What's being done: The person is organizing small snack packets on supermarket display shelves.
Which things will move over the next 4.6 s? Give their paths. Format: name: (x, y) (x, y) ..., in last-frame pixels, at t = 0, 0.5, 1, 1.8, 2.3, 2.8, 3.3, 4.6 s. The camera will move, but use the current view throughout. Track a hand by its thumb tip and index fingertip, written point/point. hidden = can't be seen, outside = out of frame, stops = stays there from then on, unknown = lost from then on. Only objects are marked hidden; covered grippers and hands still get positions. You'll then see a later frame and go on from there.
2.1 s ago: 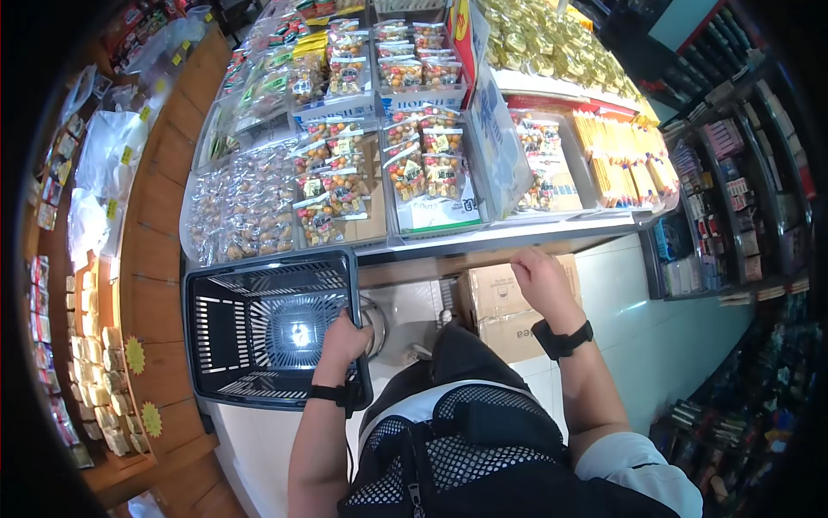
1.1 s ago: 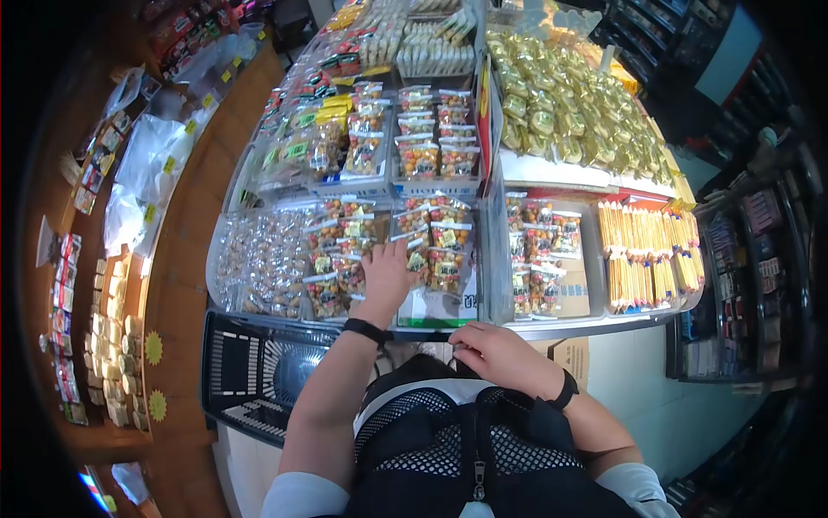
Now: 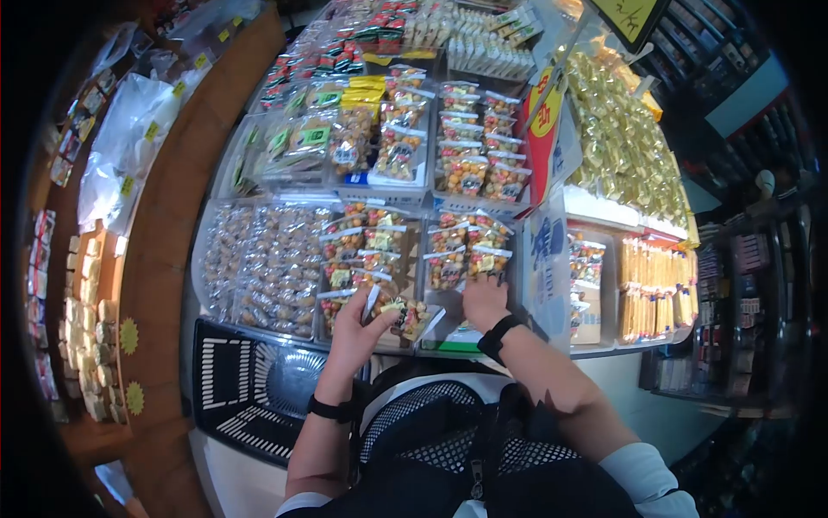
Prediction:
black plastic shopping basket: (265, 388) (265, 388) (265, 388) (265, 388) (272, 401) (263, 431) (266, 430) (226, 410)
bunch of clear packets of colorful snacks: (404, 317) (308, 393) (308, 384) (323, 408) (318, 418) (252, 394) (272, 398) (293, 359)
left hand: (396, 312)/(389, 296) (288, 394)/(284, 385) (296, 386)/(295, 389) (312, 397)/(308, 393) (246, 443)/(234, 449) (280, 480)/(272, 476) (323, 459)/(319, 452) (301, 364)/(282, 359)
right hand: (471, 296)/(471, 292) (457, 311)/(457, 298) (455, 326)/(452, 301) (313, 408)/(297, 412) (320, 424)/(305, 417) (256, 399)/(247, 381) (272, 404)/(266, 386) (315, 369)/(320, 351)

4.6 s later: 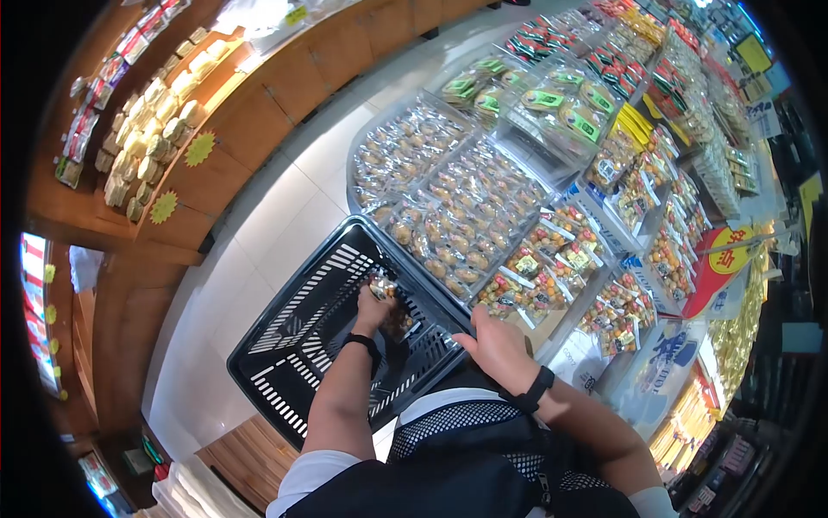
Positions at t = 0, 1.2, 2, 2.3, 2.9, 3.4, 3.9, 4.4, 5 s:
black plastic shopping basket: (347, 337) (521, 388) stops
bunch of clear packets of colorful snacks: (605, 329) (605, 329) (605, 329) (612, 336) (619, 360) (621, 357) (529, 319) (355, 318) (393, 313)
left hand: (394, 301)/(375, 283) (373, 298)/(376, 284) (604, 331)/(623, 313) (597, 348)/(616, 329) (606, 372)/(624, 361) (635, 381)/(642, 339) (552, 333)/(542, 297) (369, 323)/(354, 307) (400, 319)/(397, 308)
right hand: (460, 338)/(478, 324) (564, 367)/(562, 356) (605, 394)/(614, 384) (604, 399)/(612, 390) (613, 396)/(642, 381) (610, 385)/(628, 356) (580, 367)/(592, 346) (554, 385)/(568, 374) (557, 386)/(570, 375)

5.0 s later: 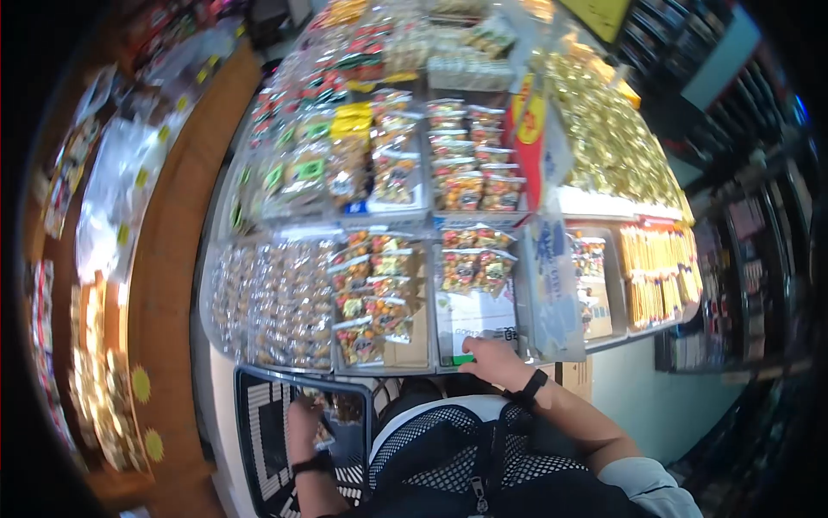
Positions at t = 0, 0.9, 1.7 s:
left hand: (319, 409)/(313, 403) (465, 295)/(467, 266) (497, 270)/(487, 262)
right hand: (462, 368)/(468, 351) (496, 352)/(498, 331) (518, 348)/(523, 329)

